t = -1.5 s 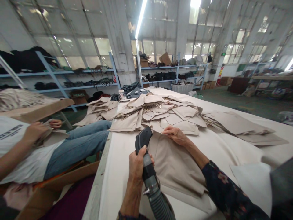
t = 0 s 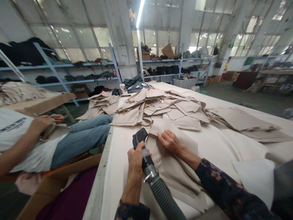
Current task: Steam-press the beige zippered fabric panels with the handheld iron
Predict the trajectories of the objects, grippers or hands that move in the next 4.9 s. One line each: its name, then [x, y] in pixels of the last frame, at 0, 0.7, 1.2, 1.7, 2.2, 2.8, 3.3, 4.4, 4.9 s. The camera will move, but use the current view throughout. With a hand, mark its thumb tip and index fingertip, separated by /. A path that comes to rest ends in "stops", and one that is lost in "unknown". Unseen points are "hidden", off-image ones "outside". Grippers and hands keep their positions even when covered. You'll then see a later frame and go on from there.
black handheld iron with grey hose: [142, 147] [145, 146] [141, 146] [149, 146] [143, 146] [146, 144] [162, 153] [159, 149] [158, 151]
beige zippered fabric panel: [175, 166] [176, 166] [175, 165] [176, 166] [176, 165] [178, 171] [178, 161] [179, 131] [172, 117]
left hand: [145, 141]/[146, 148] [148, 141]/[150, 149] [145, 141]/[146, 148] [152, 142]/[152, 150] [146, 141]/[148, 148] [149, 141]/[150, 149] [167, 150]/[165, 155] [163, 147]/[161, 154] [162, 148]/[161, 156]
right hand: [160, 137]/[157, 136] [160, 137]/[157, 137] [161, 135]/[159, 134] [160, 136]/[158, 136] [159, 138]/[157, 140] [163, 138]/[160, 139] [167, 130]/[168, 131] [192, 117]/[194, 116] [190, 107]/[185, 111]

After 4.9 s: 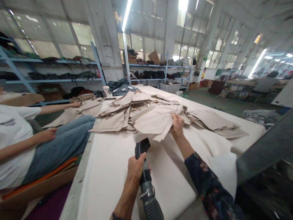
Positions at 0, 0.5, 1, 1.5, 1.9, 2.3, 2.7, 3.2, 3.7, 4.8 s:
black handheld iron with grey hose: [143, 156] [143, 155] [143, 155] [137, 154] [138, 158] [143, 181] [142, 179] [138, 188] [142, 160] [140, 154]
beige zippered fabric panel: [156, 121] [60, 163] [17, 134] stops
beige zippered fabric panel: [167, 125] [167, 125] [163, 123] [163, 128] [165, 139] [166, 144] [172, 155] [172, 176] [165, 164] [165, 168]
right hand: [173, 111]/[168, 114] [81, 127]/[80, 128] [161, 129]/[162, 125] [166, 140]/[165, 141] [165, 154]/[163, 153] [165, 159]/[163, 158] [165, 170]/[162, 169] [156, 155]/[156, 153] [150, 142]/[150, 137] [154, 140]/[152, 144]

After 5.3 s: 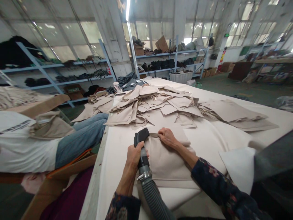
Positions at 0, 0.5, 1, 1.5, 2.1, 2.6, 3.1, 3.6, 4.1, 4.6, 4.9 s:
black handheld iron with grey hose: [141, 145] [141, 144] [136, 143] [134, 144] [134, 143] [134, 143] [118, 183] outside outside outside [182, 213]
beige zippered fabric panel: [169, 159] [170, 156] [167, 155] [167, 157] [167, 157] [165, 156] [168, 169] [168, 169] [168, 169] [161, 163] [160, 162]
left hand: [145, 142]/[145, 149] [145, 142]/[145, 149] [140, 141]/[140, 147] [139, 141]/[140, 147] [138, 139]/[139, 147] [137, 141]/[139, 147] [124, 177]/[128, 184] outside outside [145, 178]/[143, 179] [144, 187]/[143, 179]
right hand: [160, 134]/[158, 137] [163, 131]/[161, 133] [162, 131]/[161, 134] [159, 136]/[159, 138] [158, 135]/[158, 135] [158, 136]/[158, 138] [160, 153]/[156, 148] outside outside outside outside

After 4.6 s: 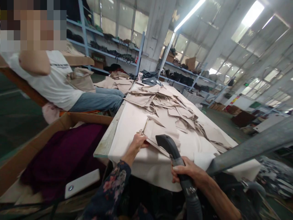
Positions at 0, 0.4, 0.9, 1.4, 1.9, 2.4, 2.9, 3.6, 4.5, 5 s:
black handheld iron with grey hose: [172, 150] [167, 150] [172, 139] [190, 154] [197, 166] [182, 164] [162, 153] [170, 145] [175, 146] [174, 150]
beige zippered fabric panel: [160, 134] [159, 134] [157, 136] [153, 127] [145, 128] [143, 131] stops
left hand: [148, 137]/[147, 137] [147, 139]/[147, 136] [147, 139]/[146, 136] [148, 115]/[147, 119] [151, 144]/[156, 143] [144, 156]/[149, 149] [143, 156]/[148, 148] [143, 156]/[147, 149] [150, 140]/[152, 138] [151, 136]/[151, 137]
right hand: [175, 171]/[174, 169] [169, 171]/[169, 168] [169, 156]/[171, 158] [189, 177]/[191, 179] [200, 195]/[201, 195] [184, 193]/[185, 191] [161, 169]/[162, 170] [168, 162]/[171, 166] [173, 159]/[176, 167] [174, 169]/[177, 171]

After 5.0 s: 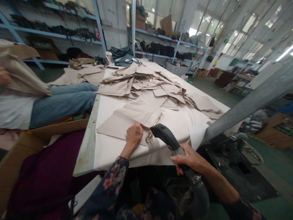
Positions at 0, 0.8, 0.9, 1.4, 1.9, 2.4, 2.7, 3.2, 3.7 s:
black handheld iron with grey hose: [168, 137] [151, 128] [158, 123] [171, 134] [157, 135] [155, 133] [161, 128] [181, 121] [167, 113]
left hand: [141, 127]/[141, 127] [132, 123]/[135, 125] [133, 122]/[135, 125] [139, 124]/[140, 130] [140, 127]/[140, 132] [140, 128]/[141, 133] [139, 128]/[140, 134] [140, 128]/[140, 135] [141, 128]/[142, 136]
right hand: [171, 158]/[175, 158] [151, 142]/[155, 148] [156, 138]/[160, 144] [174, 152]/[179, 159] [161, 151]/[166, 158] [157, 148]/[161, 155] [163, 144]/[167, 151] [179, 131]/[182, 136] [164, 120]/[167, 122]

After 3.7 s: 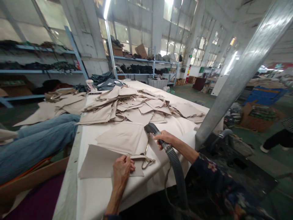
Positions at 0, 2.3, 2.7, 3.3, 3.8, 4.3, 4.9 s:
black handheld iron with grey hose: [154, 131] hidden hidden [166, 142] [160, 162] [116, 150] [109, 144]
beige zippered fabric panel: [117, 149] [14, 218] stops
beige zippered fabric panel: [97, 116] [95, 114] [99, 115] [125, 135] [136, 140] stops
left hand: [131, 154]/[133, 162] [106, 124]/[102, 118] [109, 115]/[109, 114] [142, 145]/[142, 146] [113, 172]/[117, 168] [112, 178]/[118, 171] [132, 167]/[134, 155]

